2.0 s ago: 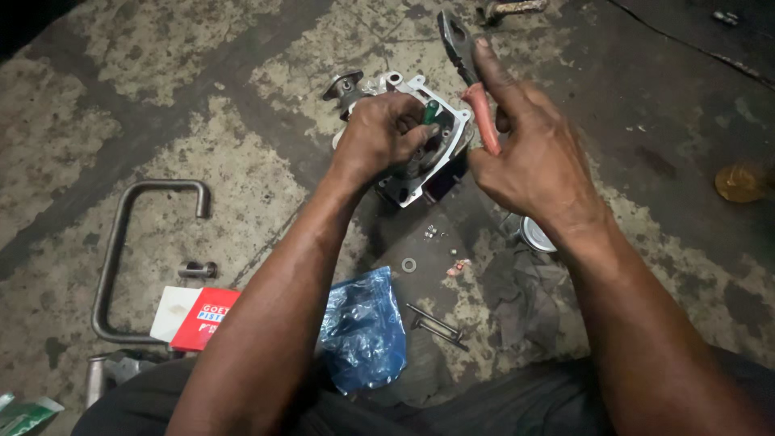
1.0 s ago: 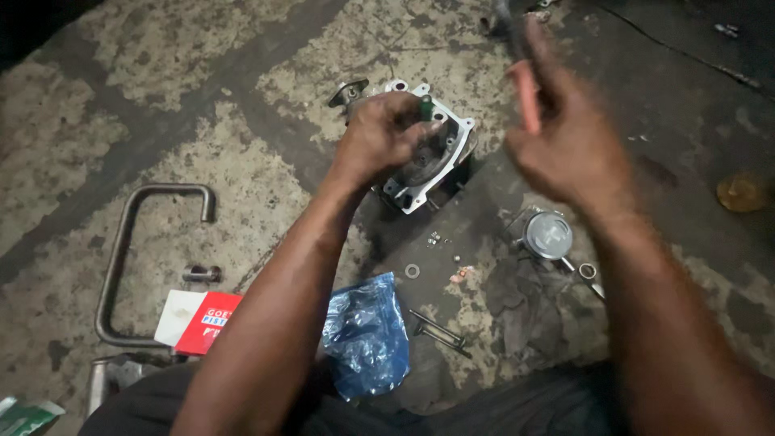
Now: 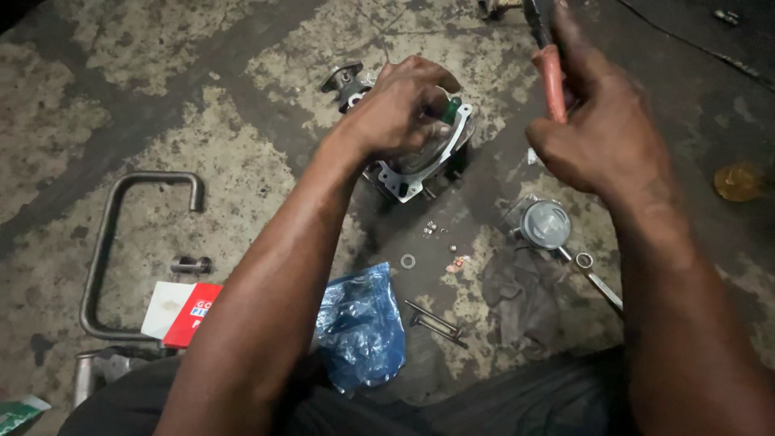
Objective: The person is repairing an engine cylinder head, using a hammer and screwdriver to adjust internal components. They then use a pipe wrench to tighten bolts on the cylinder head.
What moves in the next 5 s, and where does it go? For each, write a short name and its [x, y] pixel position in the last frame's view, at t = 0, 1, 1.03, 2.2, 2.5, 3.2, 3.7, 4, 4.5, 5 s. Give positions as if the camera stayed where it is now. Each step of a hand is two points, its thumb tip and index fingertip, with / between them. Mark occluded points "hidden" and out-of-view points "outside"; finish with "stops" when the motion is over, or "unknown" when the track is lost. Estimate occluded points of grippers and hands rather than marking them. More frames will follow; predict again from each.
red-handled pliers: [549, 55] [490, 106] [491, 106] [575, 53] [490, 110] [549, 59] [540, 60] [522, 68] [468, 134] [535, 86]
left hand: [431, 131]/[429, 125] [431, 135]/[448, 120] [431, 133]/[447, 118] [430, 133]/[445, 118] [423, 141]/[436, 123] [435, 126]/[444, 98] [424, 123]/[442, 109] [430, 128]/[443, 109] [428, 135]/[436, 120] [419, 124]/[442, 110]
right hand: [547, 128]/[567, 2] [487, 157]/[521, 56] [488, 158]/[521, 55] [542, 131]/[607, 14] [480, 164]/[513, 69] [521, 123]/[577, 17] [515, 124]/[570, 13] [507, 136]/[548, 14] [471, 188]/[480, 90] [512, 149]/[573, 48]

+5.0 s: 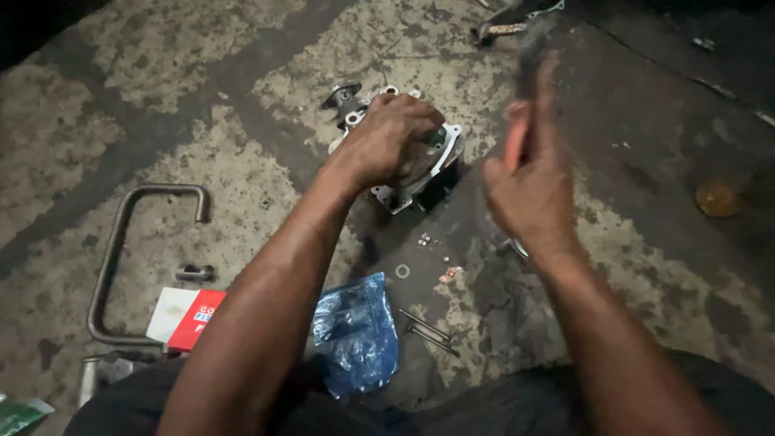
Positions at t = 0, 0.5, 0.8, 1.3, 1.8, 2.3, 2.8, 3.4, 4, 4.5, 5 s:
red-handled pliers: [521, 110] [524, 96] [511, 98] [480, 109] [421, 161] [530, 77] [487, 92] [432, 120] [481, 96] [511, 85] [491, 96]
small green screwdriver: [435, 137] [413, 131] [412, 130] [417, 132] [414, 129] [412, 126] [415, 128] [418, 128] [399, 107] [427, 127] [436, 133]
left hand: [416, 145]/[437, 131] [420, 148]/[415, 138] [414, 149]/[419, 135] [416, 149]/[417, 142] [418, 154]/[412, 133] [414, 145]/[393, 137] [417, 145]/[405, 136] [417, 145]/[411, 133] [417, 121]/[405, 122] [432, 146]/[434, 128] [419, 145]/[431, 128]
right hand: [502, 167]/[554, 77] [511, 153]/[572, 64] [504, 143]/[564, 56] [488, 145]/[533, 51] [453, 201]/[433, 116] [533, 124]/[578, 26] [512, 133]/[545, 20] [492, 142]/[510, 27] [500, 145]/[546, 38] [515, 130]/[553, 28] [508, 130]/[540, 30]

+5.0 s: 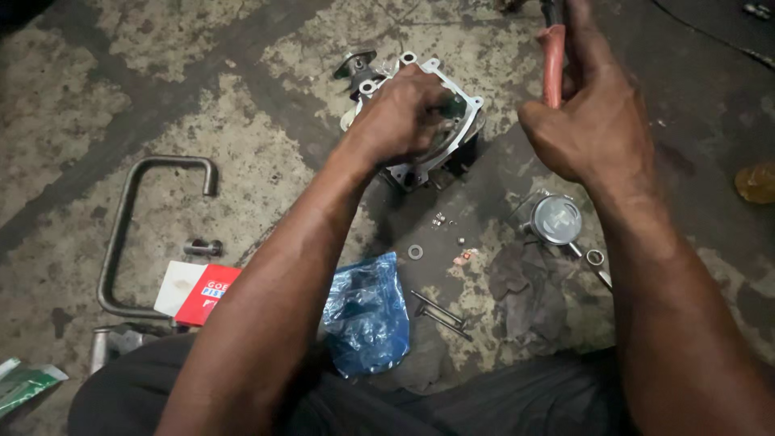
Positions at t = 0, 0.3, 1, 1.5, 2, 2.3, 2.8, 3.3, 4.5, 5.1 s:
red-handled pliers: [553, 36] [550, 36] [465, 141] [526, 141] [515, 152] stops
small green screwdriver: [453, 107] [454, 106] hidden hidden [291, 170] stops
aluminium engine cylinder head: [424, 122] [424, 121] [417, 126] [415, 124] [415, 124] [421, 121] [435, 130] [427, 130] [394, 132] [391, 132]
left hand: [433, 120]/[447, 101] [433, 119]/[447, 104] [436, 132]/[437, 126] [333, 114]/[328, 112] [346, 150]/[323, 99] [423, 151]/[363, 61] [423, 180]/[394, 84] [414, 165]/[383, 73] [385, 130]/[403, 64] [375, 135]/[403, 68]
right hand: [535, 104]/outside [535, 104]/outside [472, 175]/[478, 91] [526, 163]/[533, 120] [516, 126]/[508, 135] [476, 141]/[501, 106] [471, 174]/[492, 143] [468, 157]/[491, 143] [440, 257]/[429, 247] [422, 259]/[427, 254]

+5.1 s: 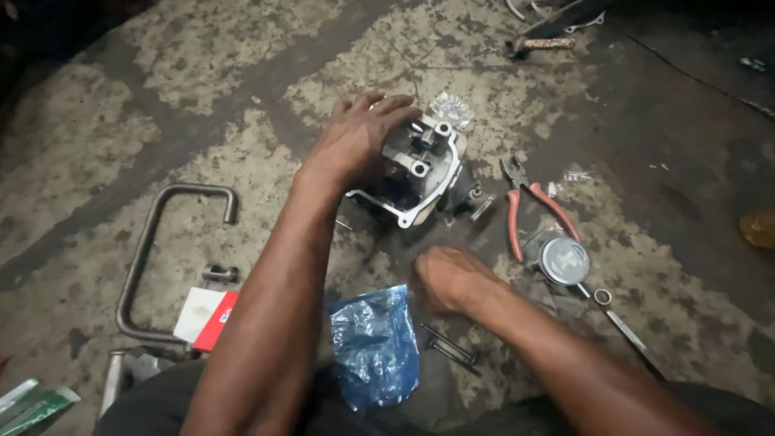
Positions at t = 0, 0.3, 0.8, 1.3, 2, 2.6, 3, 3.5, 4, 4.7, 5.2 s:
aluminium engine cylinder head: [403, 167] [400, 167] [406, 163] [403, 169] [403, 152] [401, 146] [401, 145] [400, 147] [404, 162] [407, 157] [403, 150]
left hand: [388, 170]/[417, 110] [422, 170]/[388, 85] [420, 184]/[410, 97] [419, 145]/[389, 87] [423, 173]/[394, 103] [424, 177]/[380, 108] [423, 177]/[380, 108] [422, 176]/[379, 108] [391, 162]/[366, 104] [431, 187]/[372, 107] [411, 154]/[352, 94]
right hand: [431, 290]/[435, 284] [348, 409]/[349, 390] [459, 219]/[459, 168] [387, 334]/[374, 327] [436, 166]/[440, 157] [429, 173]/[433, 157] [428, 170]/[433, 158] [427, 170]/[433, 158] [467, 278]/[482, 266] [502, 192]/[505, 198] [490, 157]/[492, 177]

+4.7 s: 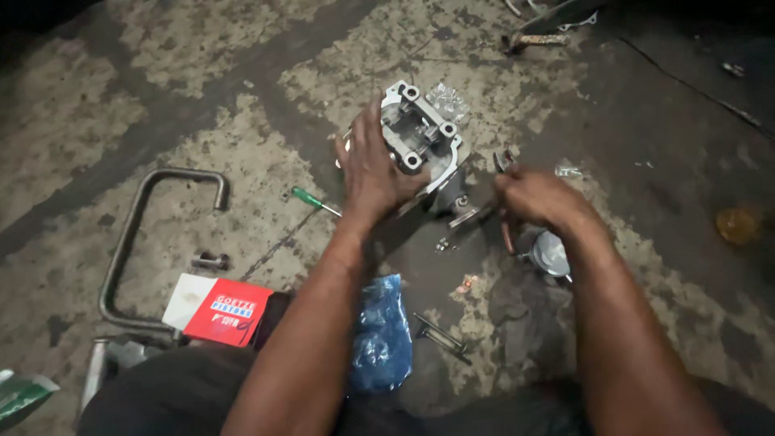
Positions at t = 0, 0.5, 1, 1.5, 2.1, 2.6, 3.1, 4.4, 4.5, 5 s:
aluminium engine cylinder head: [408, 147] [405, 139] [429, 115] [430, 116] [419, 120] [430, 99] [412, 158] [405, 154] stops
small valve stem seal: hidden hidden hidden [554, 103] [525, 117] hidden hidden hidden hidden [428, 176]
left hand: [431, 177]/[375, 93] [413, 143]/[355, 79] [407, 132]/[426, 98] [417, 136]/[439, 101] [403, 119]/[417, 83] [393, 106]/[366, 55] [433, 175]/[392, 113] [423, 191]/[393, 114] [422, 187]/[393, 110] [418, 193]/[398, 115]
right hand: [500, 184]/[503, 191] [490, 149]/[491, 170] [602, 71]/[558, 76] [596, 68]/[555, 73] [555, 86]/[525, 86] [581, 59]/[563, 58] [450, 169]/[448, 164] [431, 175]/[432, 156] [431, 176]/[430, 158] [430, 175]/[435, 163]

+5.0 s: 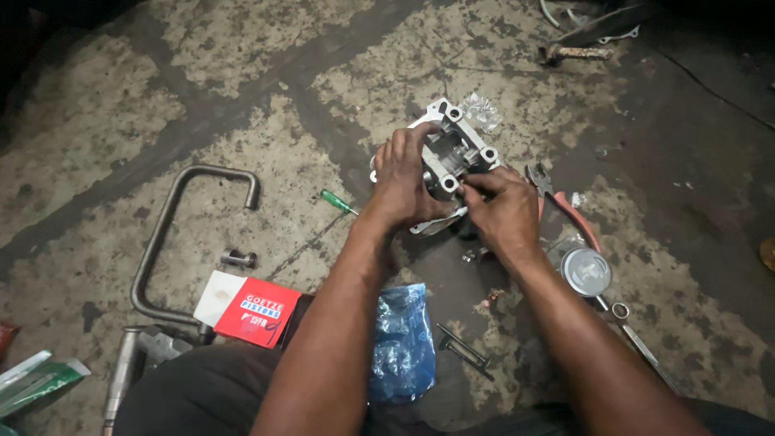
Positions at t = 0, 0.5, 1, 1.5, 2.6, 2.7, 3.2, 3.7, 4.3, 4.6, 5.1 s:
aluminium engine cylinder head: [441, 163] [439, 164] [438, 165] [439, 168] [441, 167] [442, 166] [440, 163] [436, 174] [432, 135] [426, 140] [434, 177]
small valve stem seal: [470, 253] [470, 253] [470, 253] [470, 253] [470, 253] [470, 253] [470, 253] [470, 253] [472, 242] [473, 236] hidden
left hand: [450, 205]/[435, 127] [450, 206]/[435, 126] [450, 206]/[431, 127] [451, 201]/[432, 132] [451, 203]/[426, 127] [450, 202]/[427, 129] [435, 208]/[434, 105] [438, 178]/[470, 126] [397, 156]/[431, 69] [420, 124]/[467, 116] [415, 181]/[450, 146]
right hand: [463, 188]/[469, 175] [462, 189]/[466, 179] [463, 181]/[499, 172] [457, 183]/[497, 154] [458, 188]/[477, 182] [458, 189]/[481, 178] [522, 215]/[532, 205] [519, 211]/[515, 221] [485, 262]/[478, 252] [469, 241]/[467, 234] [375, 352]/[378, 350]

